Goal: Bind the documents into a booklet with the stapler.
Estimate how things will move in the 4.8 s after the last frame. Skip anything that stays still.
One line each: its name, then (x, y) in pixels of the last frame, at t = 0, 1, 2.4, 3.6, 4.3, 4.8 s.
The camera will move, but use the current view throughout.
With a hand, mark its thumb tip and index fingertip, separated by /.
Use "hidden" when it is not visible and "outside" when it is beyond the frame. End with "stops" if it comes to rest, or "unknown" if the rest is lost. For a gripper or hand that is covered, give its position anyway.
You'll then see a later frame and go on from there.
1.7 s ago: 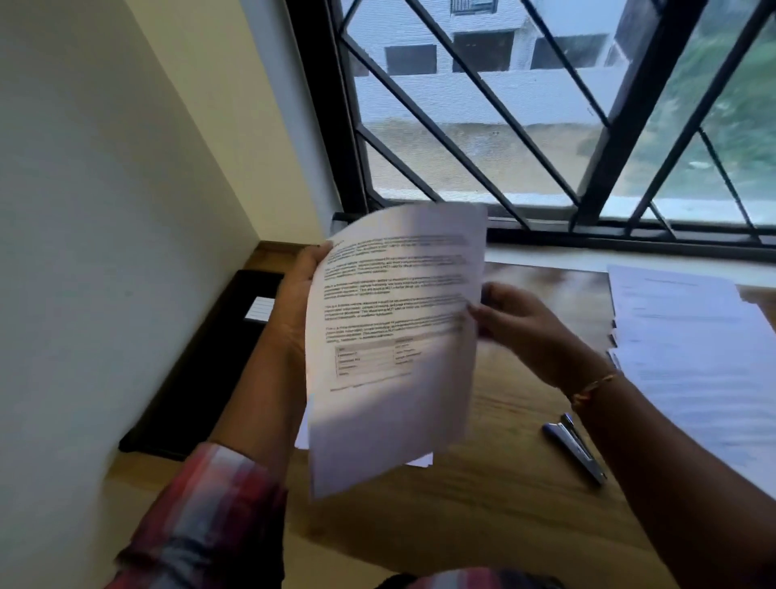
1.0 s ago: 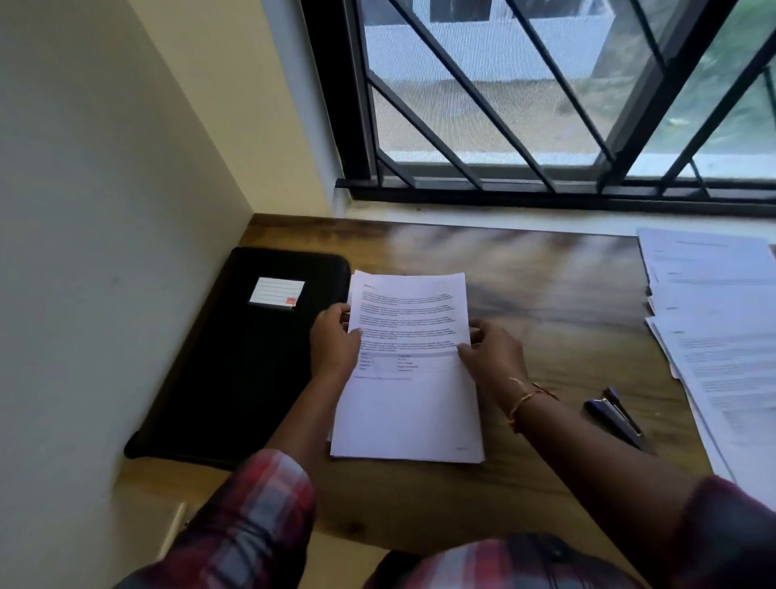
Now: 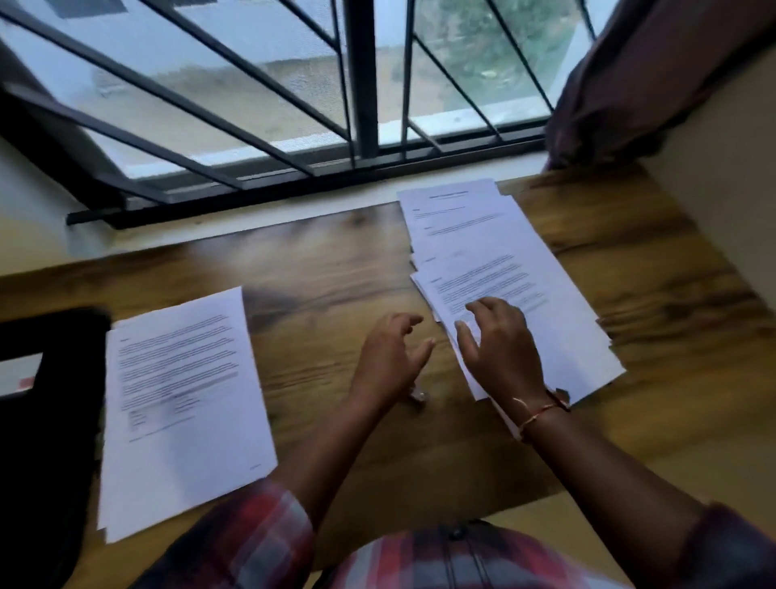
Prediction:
set of printed sheets: (521, 316) (521, 316) (506, 321) (505, 317) (409, 289) (313, 280)
left hand: (431, 342)/(419, 318) (442, 289)/(419, 276) (461, 305)/(457, 284) (443, 289)/(441, 282) (315, 320)/(313, 302) (209, 343)/(211, 315)
right hand: (464, 326)/(473, 310) (476, 335)/(471, 310) (478, 331)/(473, 306) (478, 327)/(474, 304) (478, 298)/(483, 284) (381, 274)/(383, 281)

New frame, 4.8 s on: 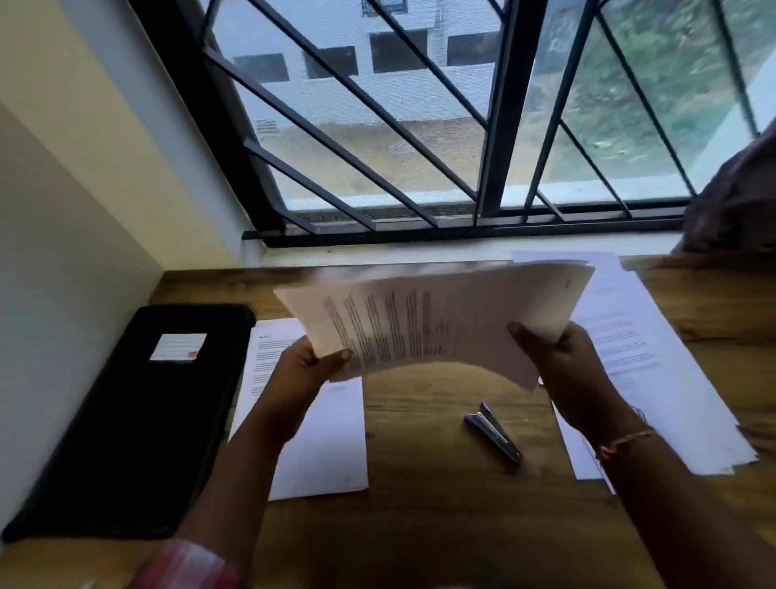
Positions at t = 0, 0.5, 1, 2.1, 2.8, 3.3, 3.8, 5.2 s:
set of printed sheets: (436, 318) (435, 342) (420, 311) (374, 336) (365, 331) (375, 353) (373, 359) (375, 353)
small metal and blue stapler: (495, 435) (495, 435) (495, 435) (482, 425) (399, 416) (399, 415) (371, 467) (348, 455)
left hand: (348, 354)/(353, 331) (354, 366)/(360, 354) (350, 350)/(354, 335) (318, 368)/(325, 359) (311, 372)/(316, 356) (331, 418)/(340, 410) (335, 424)/(342, 425) (344, 422)/(344, 433)
right hand: (511, 326)/(509, 333) (499, 336)/(495, 330) (491, 311)/(486, 310) (467, 453)/(488, 419) (374, 393)/(378, 405) (378, 406)/(382, 403) (382, 428)/(364, 456) (353, 423)/(341, 438)

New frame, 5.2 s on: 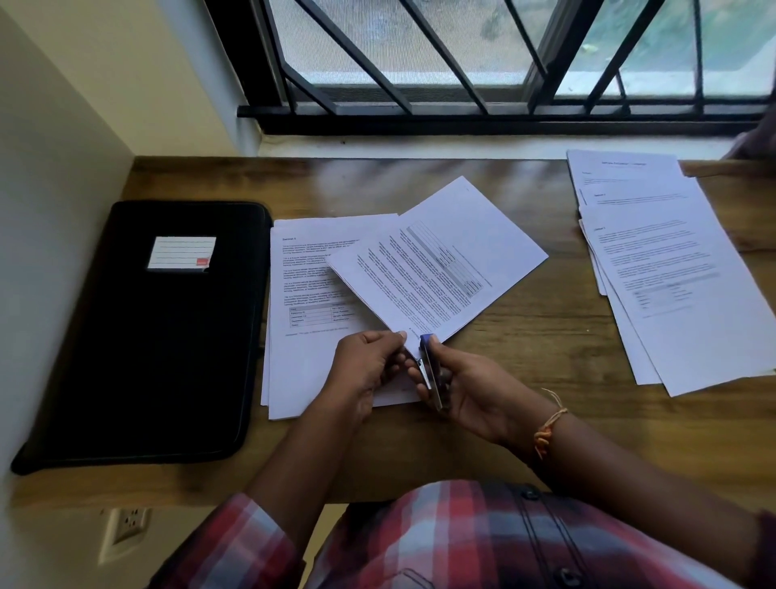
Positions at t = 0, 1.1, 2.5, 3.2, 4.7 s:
set of printed sheets: (436, 261) (429, 256) (354, 314) stops
small metal and blue stapler: (432, 370) hidden (501, 334) stops
left hand: (405, 336)/(409, 347) (410, 335)/(399, 327) (294, 284)/(277, 264) (315, 308)/(307, 285) (610, 234)/(596, 223)
right hand: (424, 337)/(405, 353) (476, 321)/(476, 334) (397, 285)/(395, 277) (414, 311)/(416, 273) (651, 300)/(648, 281)

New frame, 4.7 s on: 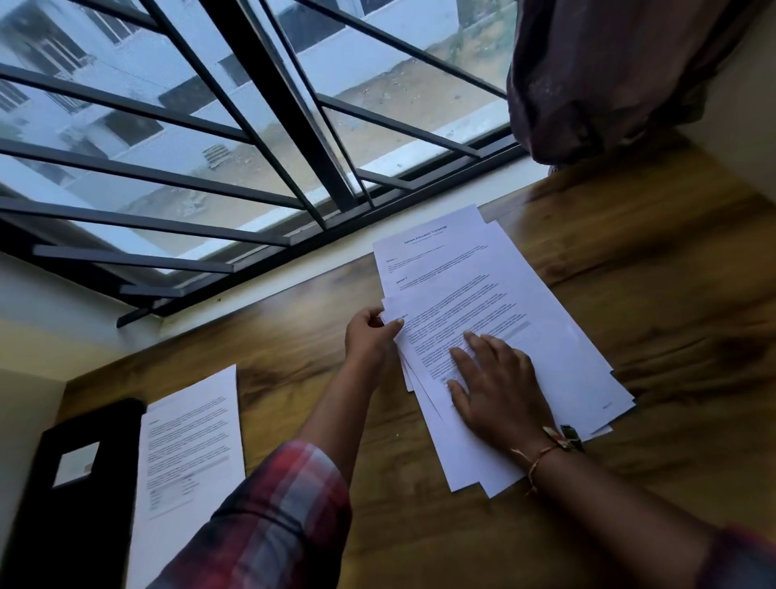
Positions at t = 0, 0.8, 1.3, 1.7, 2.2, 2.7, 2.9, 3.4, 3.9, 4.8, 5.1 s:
set of printed sheets: (497, 352) (508, 346) (507, 344) (499, 340) (372, 327) (176, 386) (133, 400) (165, 384) (189, 384) (155, 397) (145, 420)
left hand: (402, 323)/(391, 314) (430, 331)/(400, 296) (431, 324)/(411, 286) (414, 310)/(406, 297) (291, 329)/(285, 321) (175, 416)/(185, 393) (184, 416)/(179, 392) (203, 408)/(203, 391) (228, 414)/(225, 401) (183, 430)/(187, 407) (186, 443)/(180, 419)
right hand: (455, 379)/(461, 352) (456, 378)/(460, 351) (456, 378)/(461, 351) (450, 374)/(461, 350) (442, 319)/(495, 296) (323, 343)/(318, 328) (290, 350)/(291, 327) (309, 357)/(306, 336) (326, 362)/(326, 350) (317, 335)/(312, 329) (315, 331)/(327, 314)

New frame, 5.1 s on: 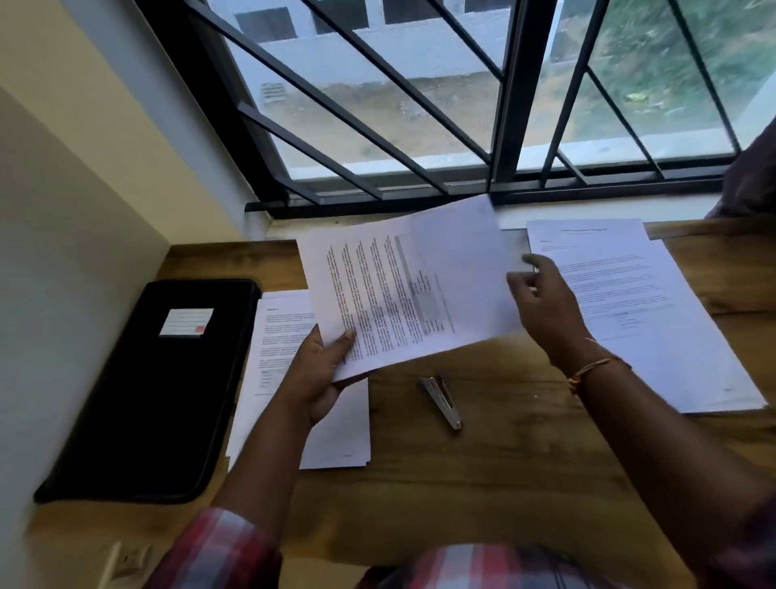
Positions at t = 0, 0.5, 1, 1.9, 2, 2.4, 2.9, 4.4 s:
set of printed sheets: (406, 289) (410, 295) (402, 315) (393, 305) (392, 306) (393, 309) (398, 313) (395, 318)
small metal and blue stapler: (441, 402) (441, 402) (445, 401) (449, 410) (447, 407) (445, 405) (440, 406) (470, 378)
left hand: (354, 333)/(350, 309) (394, 354)/(384, 332) (397, 379)/(397, 367) (399, 372)/(395, 354) (400, 374)/(396, 358) (400, 379)/(399, 369) (405, 384)/(402, 374) (416, 395)/(383, 369)
right hand: (514, 274)/(518, 264) (423, 361)/(421, 355) (444, 370)/(456, 380) (445, 405)/(428, 404) (445, 402)/(426, 402) (443, 387)/(424, 399) (429, 388)/(412, 405) (463, 379)/(477, 381)

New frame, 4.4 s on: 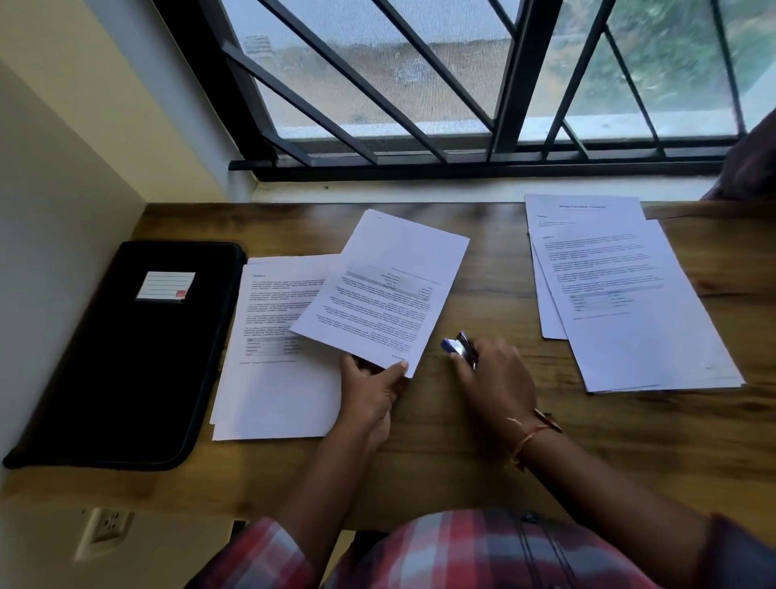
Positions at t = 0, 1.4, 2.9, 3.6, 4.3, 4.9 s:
set of printed sheets: (388, 289) (306, 336) (296, 312) stops
set of printed sheets: (628, 302) (628, 302) (628, 302) (628, 302) (644, 301) (649, 262)
left hand: (408, 367)/(374, 340) (245, 312)/(245, 300) (588, 315)/(580, 279) (589, 268)/(562, 221) (609, 238)/(607, 230) (548, 212)/(550, 208)
right hand: (455, 352)/(469, 355) (342, 306)/(347, 301) (598, 309)/(606, 292) (595, 312)/(602, 289) (606, 305)/(617, 289) (646, 269)/(693, 248)

